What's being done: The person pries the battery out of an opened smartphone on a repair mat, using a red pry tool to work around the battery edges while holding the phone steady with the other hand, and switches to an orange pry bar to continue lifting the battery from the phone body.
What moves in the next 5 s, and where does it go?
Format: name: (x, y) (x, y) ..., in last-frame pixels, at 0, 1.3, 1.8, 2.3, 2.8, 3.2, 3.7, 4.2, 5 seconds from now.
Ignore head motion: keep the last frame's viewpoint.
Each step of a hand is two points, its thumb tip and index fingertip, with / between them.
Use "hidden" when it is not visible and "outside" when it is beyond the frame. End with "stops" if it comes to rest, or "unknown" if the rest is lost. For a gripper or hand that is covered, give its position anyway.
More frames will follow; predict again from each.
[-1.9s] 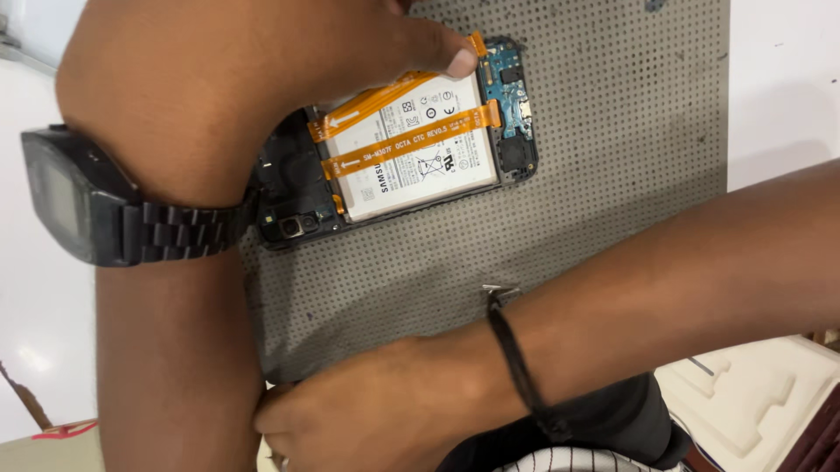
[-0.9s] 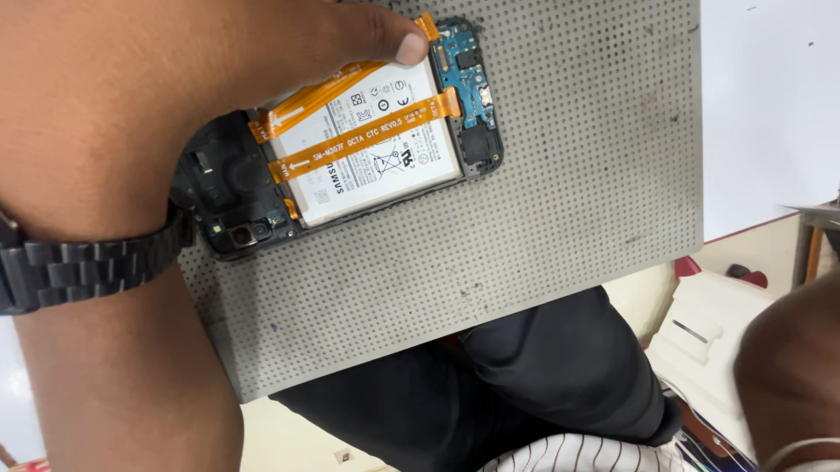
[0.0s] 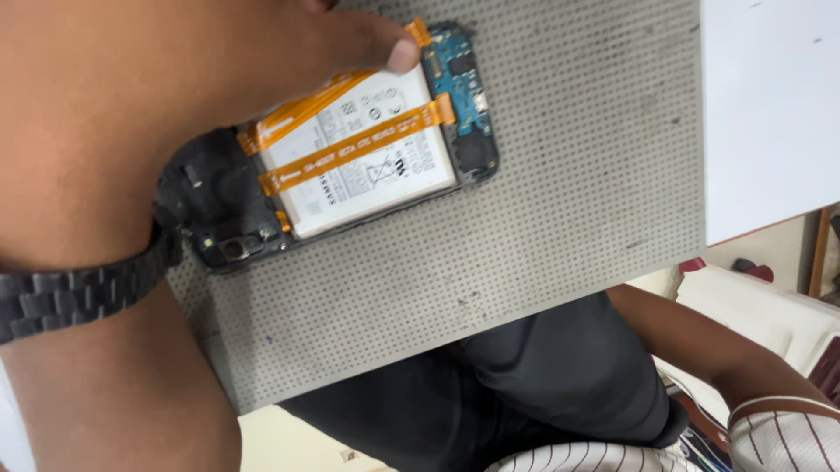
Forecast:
red tweezers: hidden hidden outside (671, 5) (652, 26) (646, 30) (641, 29) (631, 27) (647, 14)
left hand: (394, 44)/(316, 31) (427, 50)/outside (437, 55)/(364, 8) (439, 66)/(363, 24) (433, 71)/(356, 28) (428, 71)/(352, 37) stops
right hand: (504, 294)/(501, 275) (730, 62)/outside outside (529, 46)/(528, 41) (509, 65)/(520, 50) (513, 67)/(519, 58) (514, 63)/(515, 60) (505, 64)/(515, 60) (525, 45)/(521, 53)

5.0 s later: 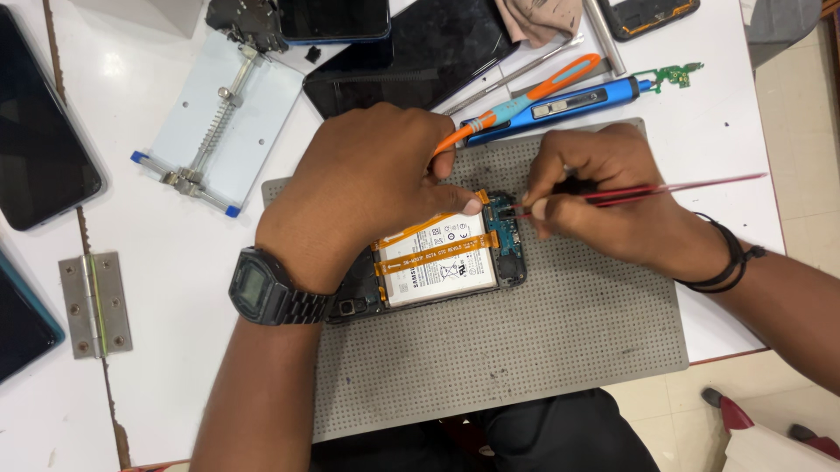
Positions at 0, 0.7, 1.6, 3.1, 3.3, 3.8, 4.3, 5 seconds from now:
red tweezers: (635, 193) (657, 186) (658, 177) (639, 184) (637, 182) (635, 172) (649, 179) (630, 186)
right hand: (549, 201)/(546, 206) (573, 176)/(575, 142) (555, 177)/(555, 193) (521, 203)/(544, 201) (521, 197)/(543, 198) (526, 195)/(543, 199) (543, 203)/(546, 193) (554, 209)/(543, 193)

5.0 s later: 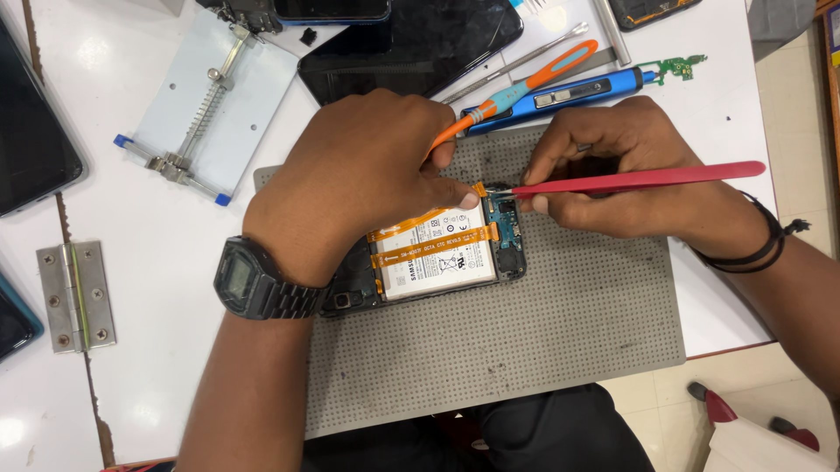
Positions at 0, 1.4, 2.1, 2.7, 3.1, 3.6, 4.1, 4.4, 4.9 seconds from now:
right hand: (551, 203)/(540, 187) (543, 200)/(538, 190) (544, 204)/(530, 187) (546, 205)/(535, 192) (536, 208)/(534, 194) (545, 201)/(538, 184) (543, 213)/(532, 201) (542, 215)/(535, 205) (534, 206)/(529, 196)

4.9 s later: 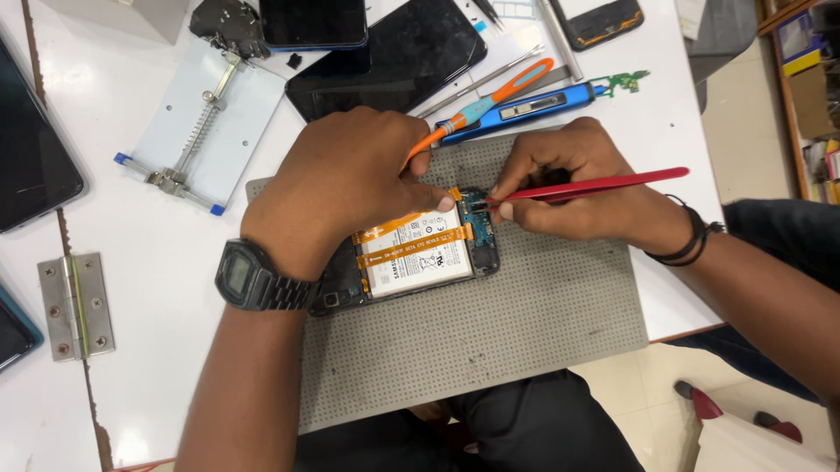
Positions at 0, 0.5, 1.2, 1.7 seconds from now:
red tweezers: (580, 189) (582, 203) (580, 228) (581, 226)
right hand: (510, 211)/(505, 201) (508, 214)/(510, 203) (505, 228)/(514, 211) (503, 232)/(511, 213)

